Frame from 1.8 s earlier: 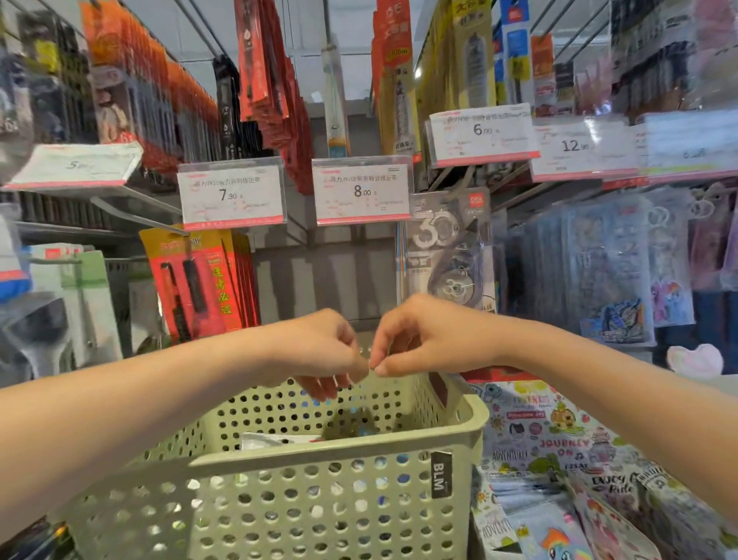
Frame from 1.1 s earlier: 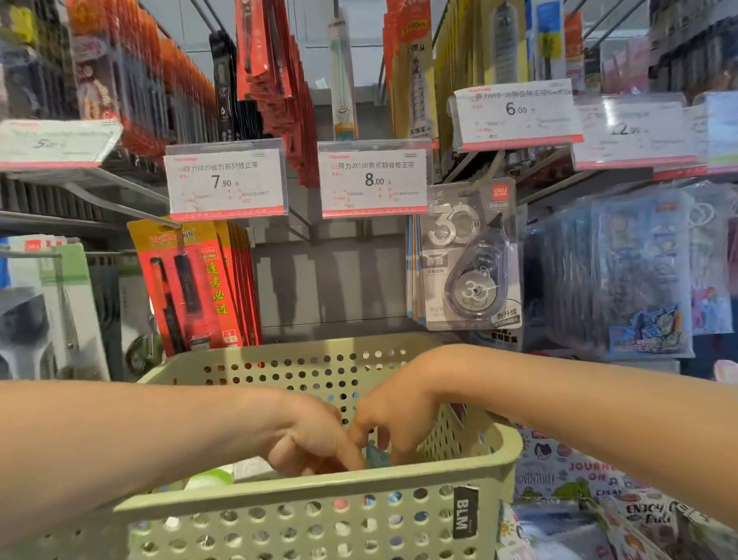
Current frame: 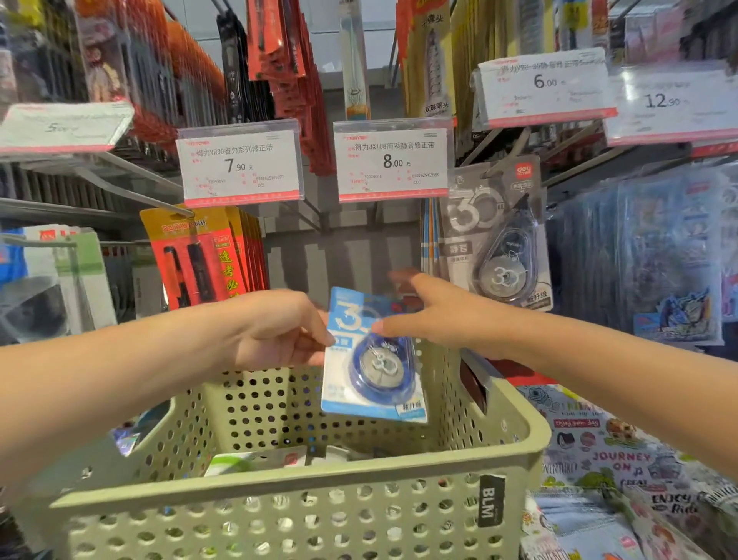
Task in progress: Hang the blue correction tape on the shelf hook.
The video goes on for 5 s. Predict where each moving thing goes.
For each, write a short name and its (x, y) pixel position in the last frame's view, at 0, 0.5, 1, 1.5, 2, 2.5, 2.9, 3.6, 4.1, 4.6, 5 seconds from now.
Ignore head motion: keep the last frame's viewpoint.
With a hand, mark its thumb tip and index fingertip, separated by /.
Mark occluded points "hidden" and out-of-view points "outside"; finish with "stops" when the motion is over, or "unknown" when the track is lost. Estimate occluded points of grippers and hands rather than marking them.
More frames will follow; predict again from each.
blue correction tape pack: (374, 356) (373, 308) (377, 275) (379, 274) (405, 274) (454, 290) (550, 300) (614, 254) (599, 221) (562, 225) (531, 235)
black correction tape pack: (344, 456) (344, 456) (393, 459) (403, 449) (382, 411) (300, 325) (280, 336) (416, 268) (437, 248) (433, 250) (432, 261)
left hand: (329, 346)/(348, 337) (311, 343)/(337, 323) (370, 454)/(367, 460) (379, 438)/(379, 437) (354, 359)/(365, 357) (294, 250)/(309, 245) (344, 245)/(348, 277) (496, 127)/(517, 150) (496, 107)/(504, 141) (493, 111)/(500, 143) (488, 115)/(496, 146)
right hand: (366, 327)/(381, 280) (371, 307)/(380, 273) (373, 285)/(386, 237) (379, 280)/(391, 230) (405, 267)/(407, 229) (453, 268)/(449, 267) (541, 287)/(501, 274) (603, 262)/(571, 221) (577, 234)/(568, 185) (547, 230)/(543, 191) (517, 233)/(528, 200)

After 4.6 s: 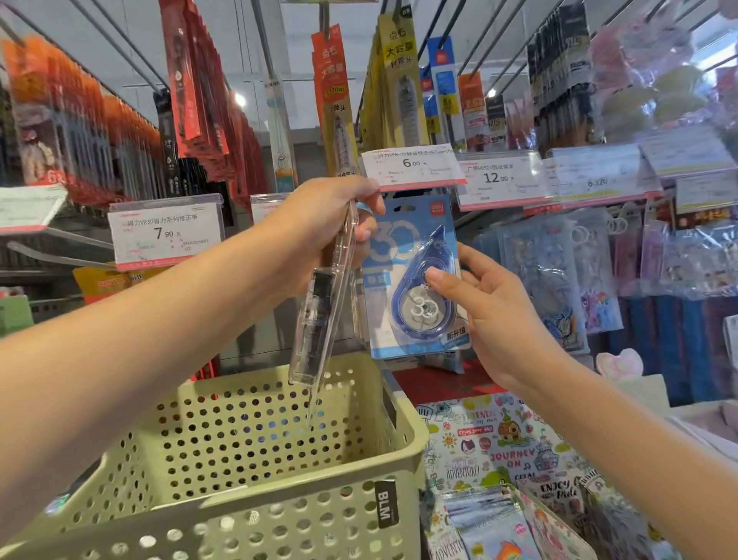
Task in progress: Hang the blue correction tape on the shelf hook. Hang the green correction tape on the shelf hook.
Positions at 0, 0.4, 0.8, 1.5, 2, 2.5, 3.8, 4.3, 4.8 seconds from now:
blue correction tape pack: (415, 277) (403, 283) (369, 287) (369, 287) (369, 287) hidden hidden hidden hidden
black correction tape pack: (323, 300) (324, 308) (365, 313) (429, 296) (429, 303) (410, 267) (400, 279) stops
left hand: (376, 186)/(379, 212) (374, 189)/(377, 214) (376, 186)/(382, 208) (374, 188)/(393, 192) (375, 178)/(370, 165) (376, 176)/(376, 168) (356, 216)/(348, 223) (259, 397)/(249, 401) (189, 480)/(192, 466)
right hand: (427, 274)/(426, 242) (411, 276)/(417, 249) (428, 266)/(448, 228) (412, 319)/(445, 263) (436, 302)/(450, 249) (425, 267)/(439, 226) (403, 276)/(419, 238) (273, 371)/(281, 384) (222, 483)/(226, 486)

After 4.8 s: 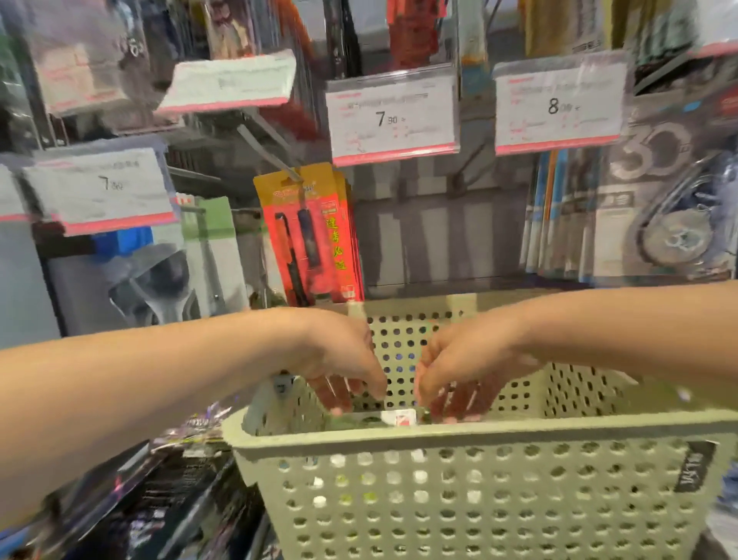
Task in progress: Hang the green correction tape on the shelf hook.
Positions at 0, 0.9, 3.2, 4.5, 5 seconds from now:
green correction tape pack: (386, 418) (367, 414) (352, 293) (343, 304) (324, 294)
green correction tape pack: hidden hidden (357, 416) hidden (422, 367)
left hand: (380, 396)/(372, 383) (384, 409)/(375, 382) (320, 254)/(331, 247) (303, 276)/(313, 258) unknown
right hand: (418, 404)/(423, 408) (397, 423)/(403, 416) (377, 439)/(391, 417) unknown

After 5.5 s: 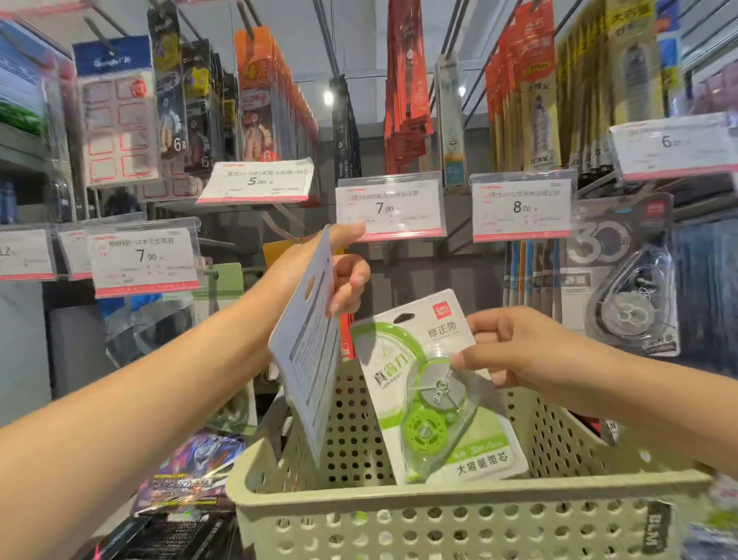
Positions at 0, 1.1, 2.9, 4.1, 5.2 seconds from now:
green correction tape pack: (306, 344) (298, 317) (359, 337) (426, 352) (395, 297)
green correction tape pack: (436, 390) (398, 295) (398, 292) (398, 292) hidden
7.90 price tag: (390, 208) (388, 191) stops
left hand: (360, 226)/(361, 270) (365, 200)/(366, 231) (352, 217)/(356, 247) (349, 200)/(346, 210) (351, 210)/(340, 221)
right hand: (447, 369)/(432, 354) (424, 274)/(416, 252) (407, 366)/(377, 274) (442, 352)/(427, 309) (406, 288)/(405, 262)

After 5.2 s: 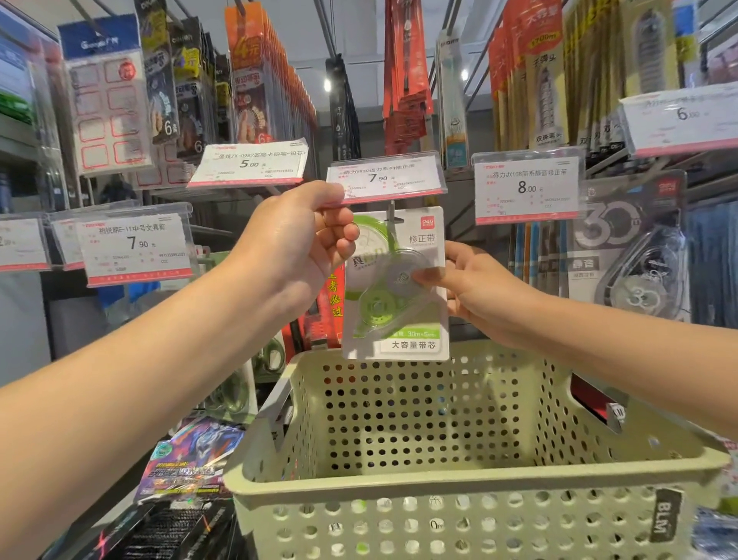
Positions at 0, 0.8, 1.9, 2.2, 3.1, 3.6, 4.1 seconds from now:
green correction tape pack: hidden hidden (366, 519) (366, 519) (390, 474) (401, 413) (423, 357)
left hand: (348, 192)/(336, 204) (379, 246)/(359, 229) unknown
right hand: (406, 274)/(406, 248) (425, 305)/(434, 244) unknown

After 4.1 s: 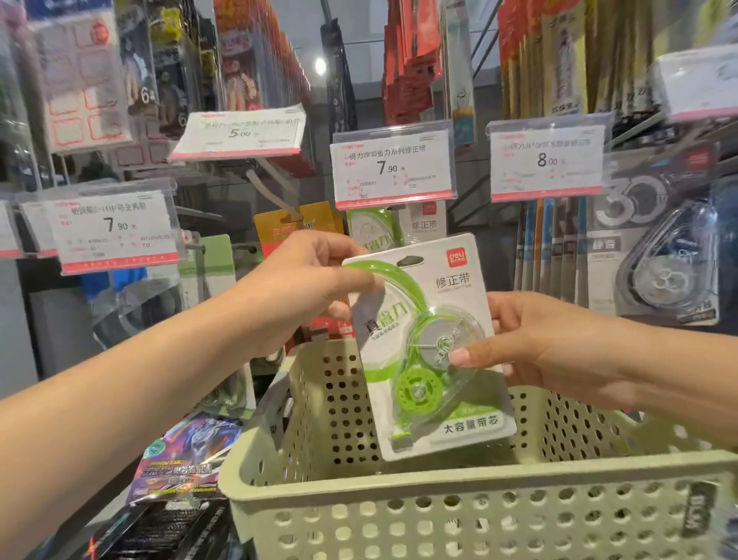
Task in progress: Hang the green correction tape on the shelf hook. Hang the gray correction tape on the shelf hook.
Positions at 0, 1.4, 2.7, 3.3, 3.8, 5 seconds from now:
green correction tape pack: (429, 346) (410, 260) (398, 266) stops
gray correction tape pack: (506, 481) (506, 481) (506, 481) (506, 481) (527, 460) (437, 331)
7.90 price tag: (393, 167) (393, 144) (392, 157) stops
left hand: (386, 282)/(392, 276) (352, 152)/(350, 172) (408, 311)/(395, 299) (432, 446)/(424, 439) (430, 438)/(430, 425) (422, 300)/(432, 283)
right hand: (452, 379)/(419, 336) (422, 263)/(411, 240) (423, 353)/(417, 359) (469, 483)/(440, 462) (484, 442)/(466, 446) (468, 374)/(443, 338)

